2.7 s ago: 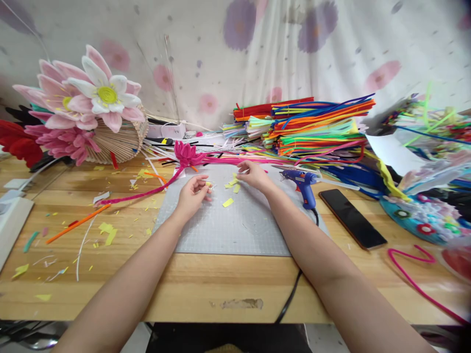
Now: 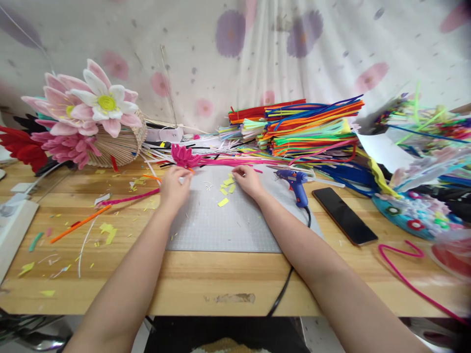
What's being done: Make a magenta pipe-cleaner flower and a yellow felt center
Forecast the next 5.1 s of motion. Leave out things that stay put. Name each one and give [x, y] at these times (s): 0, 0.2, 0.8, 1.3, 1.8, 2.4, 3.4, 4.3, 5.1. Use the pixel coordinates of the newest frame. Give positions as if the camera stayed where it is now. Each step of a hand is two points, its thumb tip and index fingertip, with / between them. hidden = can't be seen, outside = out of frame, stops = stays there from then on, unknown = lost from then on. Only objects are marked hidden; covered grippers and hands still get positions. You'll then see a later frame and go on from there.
left hand: [187, 174]/[189, 174] [135, 174]/[131, 171] [139, 180]/[138, 179] [150, 170]/[148, 168] [205, 190]/[210, 189] [141, 176]/[135, 177] [217, 192]/[220, 192] [112, 232]/[113, 225] [131, 208]/[128, 207]

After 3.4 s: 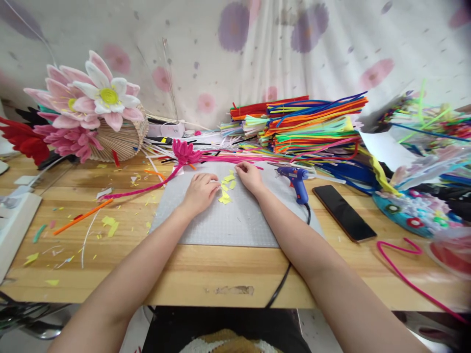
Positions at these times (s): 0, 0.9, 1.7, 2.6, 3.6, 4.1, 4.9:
large notched yellow felt scrap: [110, 226] [109, 230] [109, 219] [126, 199] [228, 184] [228, 184] hidden
left hand: [218, 188]/[221, 187] [114, 226]/[114, 219] [132, 202]/[129, 201] [123, 200]/[120, 196] [148, 166]/[148, 163] [121, 170]/[108, 172] [188, 174]/[179, 169]

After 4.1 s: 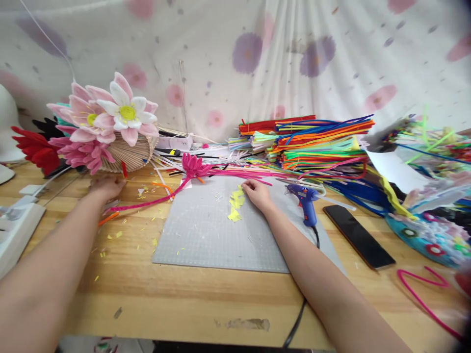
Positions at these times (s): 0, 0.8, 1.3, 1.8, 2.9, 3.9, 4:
small yellow felt scrap: hidden [198, 192] [235, 193] [232, 199] [232, 199] hidden hidden
left hand: [129, 180]/[117, 182] [200, 189]/[191, 183] [235, 195]/[232, 184] [211, 197]/[203, 183] [205, 207]/[205, 192] [194, 185]/[189, 181] [197, 186]/[190, 180]

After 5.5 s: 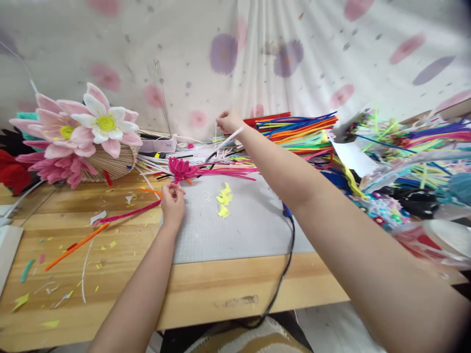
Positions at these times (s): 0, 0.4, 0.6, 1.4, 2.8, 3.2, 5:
white string: [216, 131] hidden hidden hidden [389, 147] [357, 141] [157, 211]
black pipe cleaner: [210, 157] [209, 164] [225, 161] hidden [237, 166] stops
white pipe cleaner: [230, 137] [222, 137] [216, 137] [217, 163] [240, 167] [239, 165] [256, 199]
left hand: [182, 191]/[178, 187] [211, 169]/[205, 168] [223, 164]/[209, 154] [224, 156]/[228, 154] [205, 112]/[205, 113] [250, 171]/[249, 167] [158, 175]/[151, 177]
right hand: [216, 116]/[218, 116] [214, 115]/[218, 116] [229, 89]/[231, 95] [219, 162]/[221, 161] [351, 71]/[364, 73] [301, 89]/[309, 90] [240, 186]/[242, 181]

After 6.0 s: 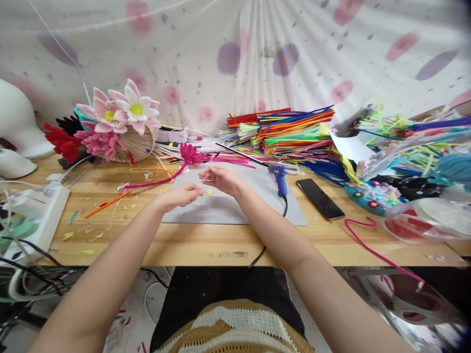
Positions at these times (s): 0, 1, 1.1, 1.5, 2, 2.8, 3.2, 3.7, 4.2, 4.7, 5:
white string: [172, 181] [175, 193] [175, 193] [201, 193] [174, 199] stops
left hand: [207, 193]/[202, 196] [131, 199]/[126, 199] [131, 199]/[124, 201] [194, 182]/[194, 185] [216, 187]/[217, 186] [217, 183]/[215, 184] [216, 184]/[214, 185] [210, 179]/[208, 180] [211, 179]/[208, 180] [221, 190]/[221, 190] [220, 190]/[221, 190]
right hand: [209, 167]/[208, 171] [223, 175]/[220, 178] [221, 176]/[219, 180] [216, 182]/[215, 186] [213, 190]/[213, 195] [215, 193]/[214, 177] [215, 195]/[213, 173] [212, 195]/[211, 174] [215, 189]/[209, 176] [217, 186]/[213, 187] [217, 187]/[215, 188]

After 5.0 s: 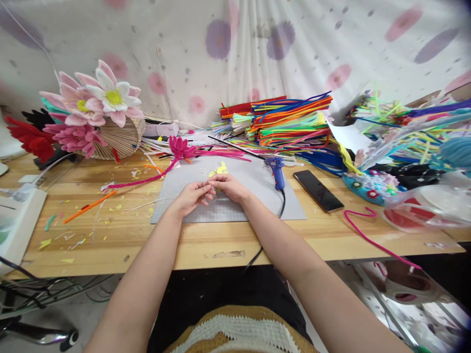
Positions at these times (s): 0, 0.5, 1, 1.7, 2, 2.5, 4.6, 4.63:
white string: [159, 200] [159, 201] [158, 201] [157, 154] [164, 168] [182, 176] [181, 187] [181, 187]
white-handled scissors: [286, 160] [286, 160] [286, 160] [286, 160] [286, 160] [286, 160] [289, 142] [287, 137]
left hand: [213, 187]/[213, 187] [211, 182]/[214, 185] [208, 179]/[209, 180] [119, 137]/[121, 135] [103, 155]/[104, 153] [118, 166]/[119, 164] [130, 172]/[131, 169] [130, 172]/[132, 169]
right hand: [209, 184]/[207, 184] [210, 179]/[212, 181] [211, 176]/[209, 173] [213, 167]/[212, 163] [225, 170]/[225, 169] [229, 179]/[228, 177] [291, 138]/[288, 143] [291, 138]/[288, 143]

